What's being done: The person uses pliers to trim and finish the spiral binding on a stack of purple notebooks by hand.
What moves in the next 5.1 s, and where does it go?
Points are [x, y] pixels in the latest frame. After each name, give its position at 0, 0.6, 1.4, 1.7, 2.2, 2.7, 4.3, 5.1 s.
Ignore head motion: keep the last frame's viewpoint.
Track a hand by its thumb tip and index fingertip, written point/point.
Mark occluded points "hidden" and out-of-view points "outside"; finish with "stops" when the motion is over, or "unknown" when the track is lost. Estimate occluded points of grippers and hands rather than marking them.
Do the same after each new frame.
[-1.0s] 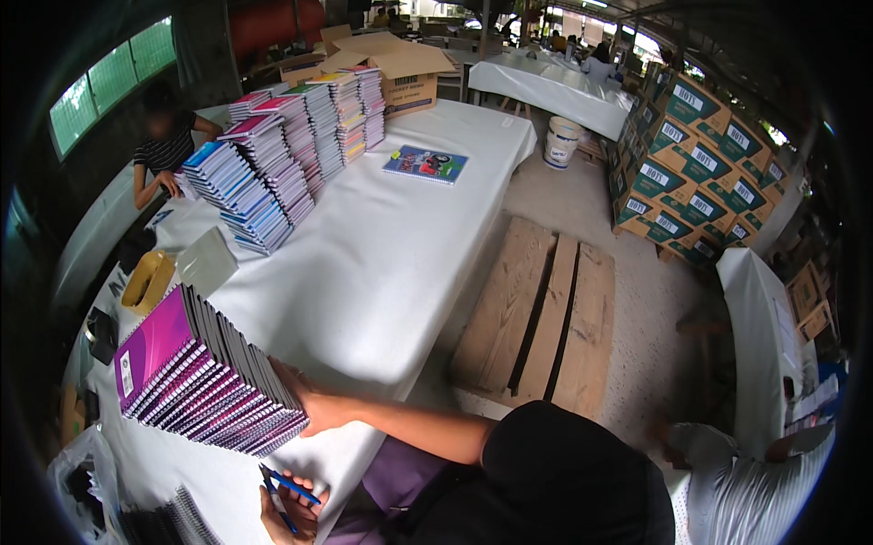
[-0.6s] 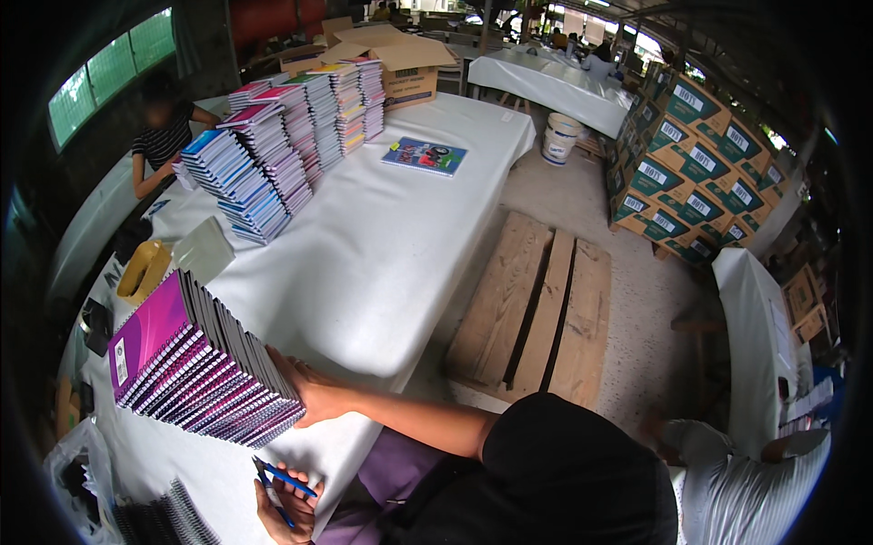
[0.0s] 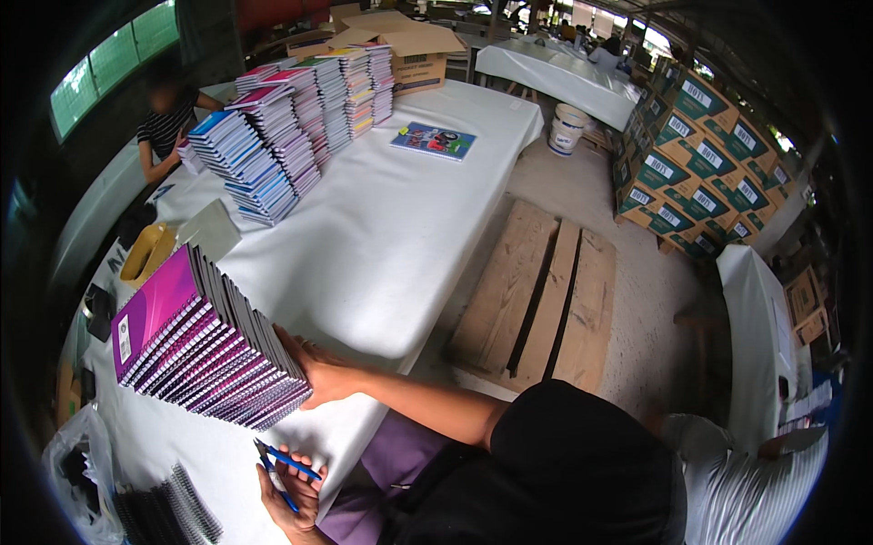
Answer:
stack of purple spiral notebooks: [205, 347] [205, 347] [205, 347] [205, 347] [205, 347] [205, 347] [180, 255] [181, 250]
blue-handled pliers: [281, 467] [277, 454] [265, 459] [270, 452] [270, 454] [269, 457] [217, 424] [217, 424]
left hand: [255, 464]/[282, 448] [265, 455]/[291, 433] [259, 450]/[284, 437] [261, 445]/[291, 448] [253, 450]/[286, 439] [260, 441]/[275, 459] [226, 326]/[198, 320] [170, 304]/[185, 280]
right hand: [302, 406]/[280, 321] [317, 398]/[290, 326] [309, 400]/[288, 316] [306, 395]/[285, 318] [299, 392]/[280, 312] [298, 396]/[280, 312] [236, 325]/[221, 278] [222, 252]/[218, 257]

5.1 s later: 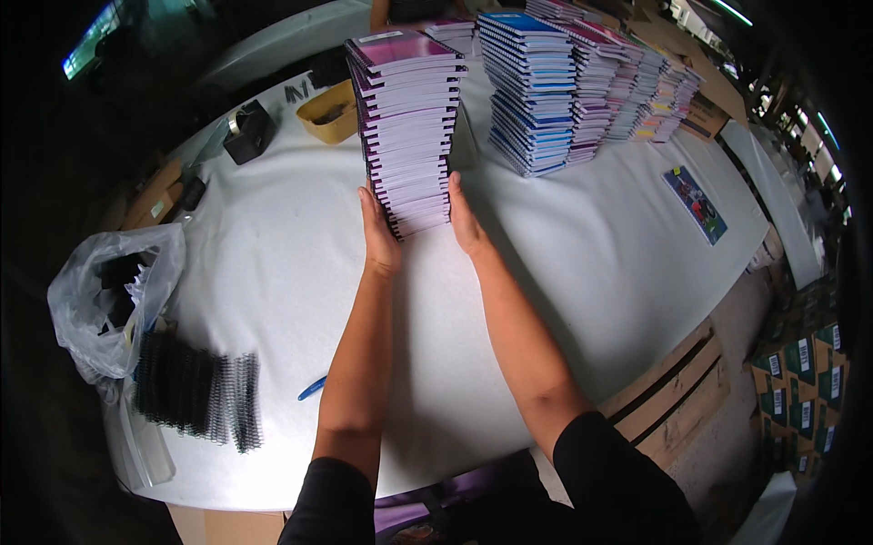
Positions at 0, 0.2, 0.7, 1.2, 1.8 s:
stack of purple spiral notebooks: [408, 136] [413, 131] [407, 132] [403, 131] [389, 136]
left hand: [356, 187]/[386, 168] [368, 183]/[393, 164] [320, 115]/[349, 103] [327, 59]/[343, 42] [274, 125]/[301, 124]
right hand: [459, 172]/[438, 166] [459, 173]/[446, 166] [477, 94]/[432, 84] [462, 68]/[428, 40] [514, 84]/[473, 80]

